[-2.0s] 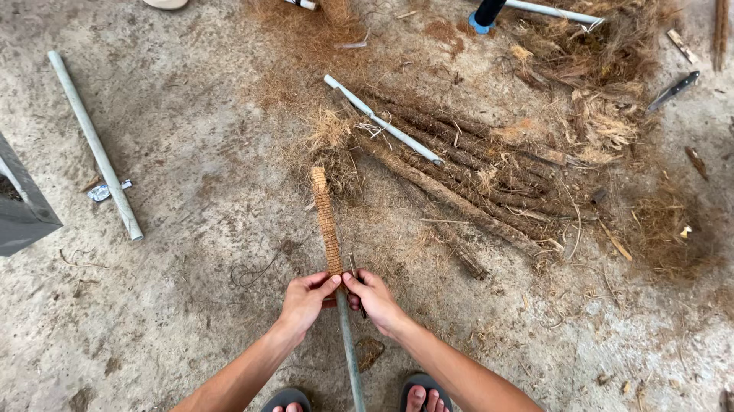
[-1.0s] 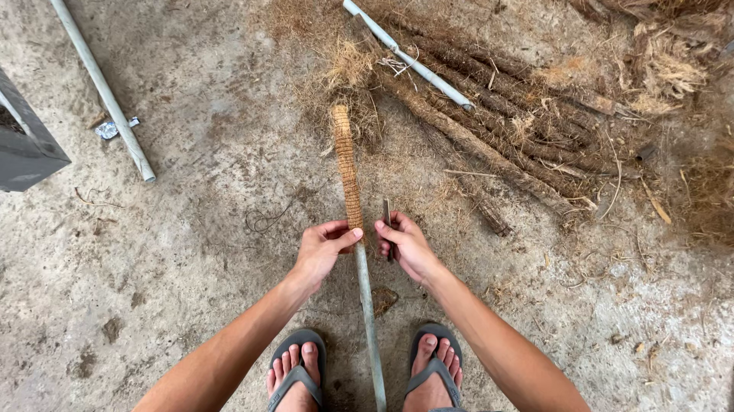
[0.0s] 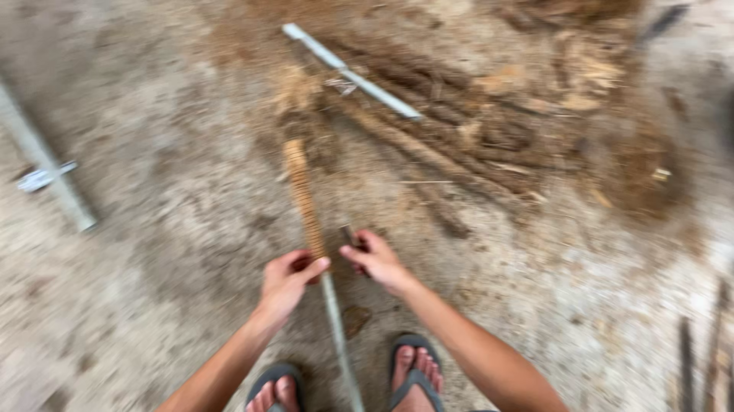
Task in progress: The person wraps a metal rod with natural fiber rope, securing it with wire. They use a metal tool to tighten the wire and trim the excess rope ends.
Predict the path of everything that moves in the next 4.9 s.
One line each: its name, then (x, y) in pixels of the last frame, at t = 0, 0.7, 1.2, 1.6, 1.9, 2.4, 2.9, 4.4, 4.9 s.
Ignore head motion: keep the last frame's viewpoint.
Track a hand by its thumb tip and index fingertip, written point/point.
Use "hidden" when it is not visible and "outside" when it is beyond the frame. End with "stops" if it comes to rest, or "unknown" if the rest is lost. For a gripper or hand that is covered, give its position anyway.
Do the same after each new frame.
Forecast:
grey rod partly wrapped in brown fiber: (327, 280) (319, 252) (314, 235) (331, 269) (329, 271) (329, 271) (333, 269) (351, 275) (349, 273)
flat stick tool wound with black wire: (354, 247) (343, 231) (364, 228) (393, 242) (389, 228) (390, 236) (378, 239) (391, 264) (391, 264)
right hand: (342, 249)/(348, 247) (351, 242)/(354, 235) (360, 238)/(365, 234) (373, 237)/(382, 239) (374, 232)/(382, 234) (375, 243)/(389, 241) (367, 256)/(370, 247) outside outside

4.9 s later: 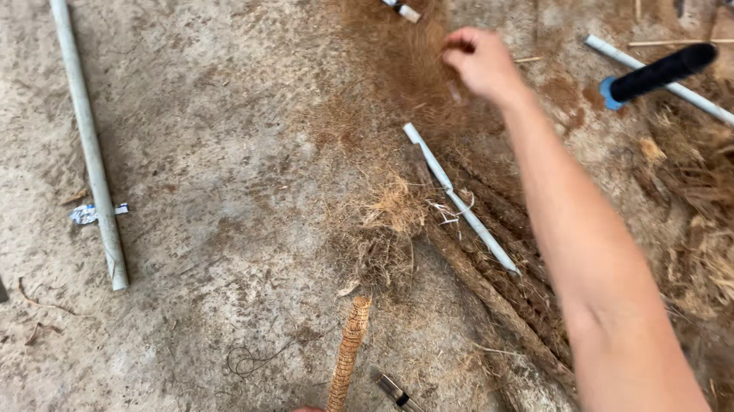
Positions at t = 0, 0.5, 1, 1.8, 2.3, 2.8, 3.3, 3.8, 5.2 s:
grey rod partly wrapped in brown fiber: (341, 385) (340, 385) outside outside outside outside outside outside outside
large clump of brown coconut fiber: (436, 66) (600, 72) (572, 325) outside (400, 401) (416, 392) outside outside (585, 408)
right hand: (448, 57)/(445, 45) (655, 67)/(638, 42) (613, 333)/(605, 311) outside outside outside outside outside outside

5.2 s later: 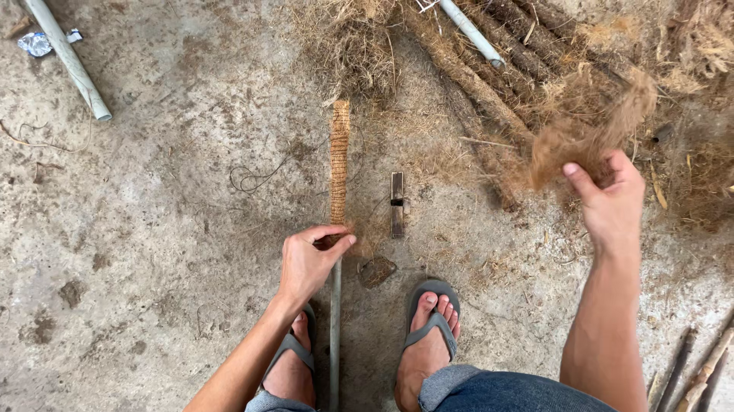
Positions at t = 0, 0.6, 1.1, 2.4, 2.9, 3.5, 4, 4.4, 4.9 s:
large clump of brown coconut fiber: (583, 128) (401, 214) (374, 220) (369, 250) (362, 249) (361, 250) (357, 248) (362, 242) (354, 242)
left hand: (352, 241)/(345, 228) (359, 252)/(347, 234) (360, 255)/(350, 239) (341, 245)/(336, 236) (337, 249)/(332, 238) (338, 248)/(331, 236) (336, 248)/(331, 236) (341, 250)/(334, 237) (342, 247)/(338, 237)
right hand: (564, 172)/(568, 163) (416, 230)/(403, 235) (381, 236)/(368, 221) (413, 265)/(412, 260) (578, 193)/(579, 187) (409, 263)/(407, 255) (535, 177)/(528, 182) (524, 189)/(590, 124) (361, 257)/(360, 247)

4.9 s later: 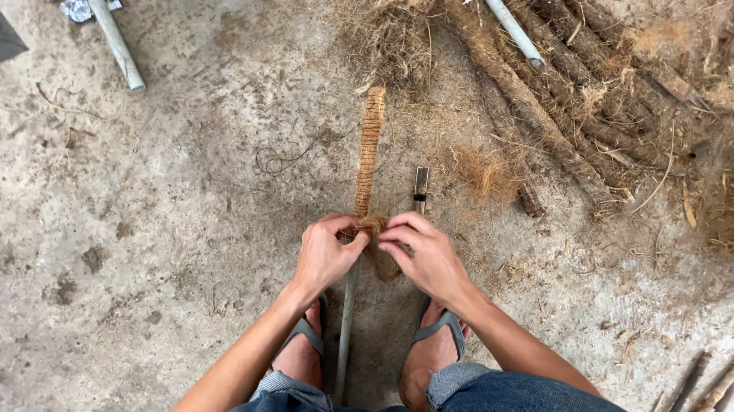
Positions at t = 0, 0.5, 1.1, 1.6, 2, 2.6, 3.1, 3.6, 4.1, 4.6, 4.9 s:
grey rod partly wrapped in brown fiber: (358, 240) (360, 244) (365, 235) (370, 236) (376, 231) (374, 217) (376, 210) (380, 224) stops
large clump of brown coconut fiber: (374, 230) (374, 234) (401, 271) (379, 257) (385, 247) (383, 231) (389, 222) (389, 238) stops
left hand: (360, 234)/(357, 224) (367, 241)/(364, 229) (366, 237)/(376, 227) (369, 234)/(358, 201) (378, 230)/(370, 208) (377, 215)/(368, 195) (379, 208)/(379, 201) (387, 222)/(390, 203) (382, 222)/(386, 207) (381, 219)/(384, 195) (382, 219)/(385, 196)
right hand: (381, 245)/(380, 235) (375, 233)/(379, 222) (405, 254)/(414, 254) (382, 246)/(388, 247) (385, 241)/(389, 239) (387, 234)/(388, 227) (401, 224)/(396, 216) (389, 223)/(393, 217) (403, 244)/(394, 238) (406, 277)/(402, 255) (394, 294)/(394, 237)

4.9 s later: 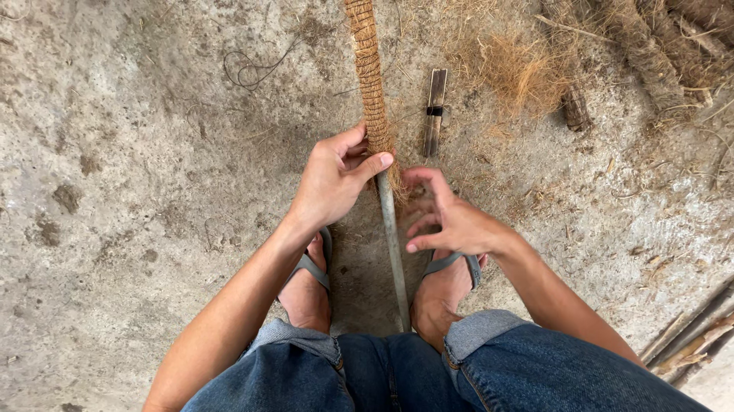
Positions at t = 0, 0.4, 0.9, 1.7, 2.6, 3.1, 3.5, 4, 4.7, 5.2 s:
grey rod partly wrapped in brown fiber: (382, 160) (383, 160) (383, 161) (386, 172) (378, 170) (375, 168) (375, 170) (369, 175) (377, 173) (383, 171)
small tuft of brown coconut fiber: (520, 74) (520, 74) (520, 74) (520, 74) (510, 79) (600, 130) outside (495, 177) (389, 183) (397, 185)
left hand: (389, 157)/(391, 128) (390, 158)/(393, 128) (391, 160)/(393, 133) (395, 170)/(394, 138) (384, 170)/(383, 142) (381, 168)/(378, 135) (384, 169)/(382, 133) (379, 170)/(376, 137) (379, 168)/(378, 130) (377, 167)/(370, 141)
right hand: (406, 244)/(404, 178) (414, 233)/(408, 209) (403, 191)/(407, 184) (398, 185)/(398, 176) (512, 106)/(518, 84) (653, 84)/(630, 89) outside (499, 186)/(495, 149) (382, 199)/(394, 175) (387, 186)/(396, 167)

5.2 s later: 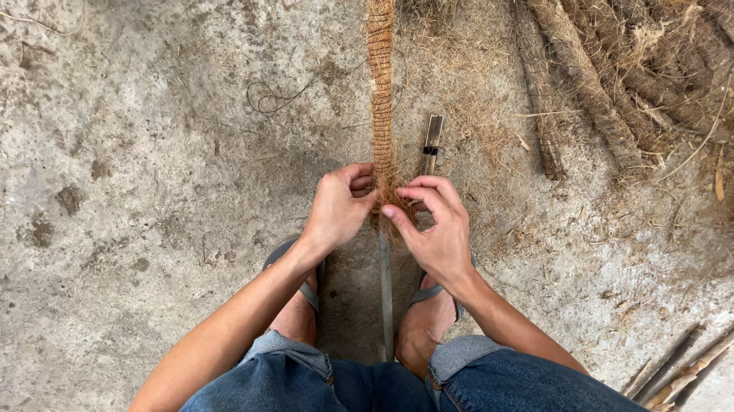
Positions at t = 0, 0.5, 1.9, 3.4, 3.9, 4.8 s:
small tuft of brown coconut fiber: (397, 208) (396, 211) (396, 221) (393, 223) stops
left hand: (379, 190)/(374, 165) (386, 192)/(382, 167) (388, 199)/(386, 179) (388, 199)/(388, 182) (391, 198)/(388, 177) (390, 199)/(387, 185)
right hand: (389, 208)/(399, 192) (398, 200)/(406, 192) (405, 216)/(398, 199) (407, 217)/(396, 200) (422, 190)/(420, 159) (411, 226)/(396, 211)

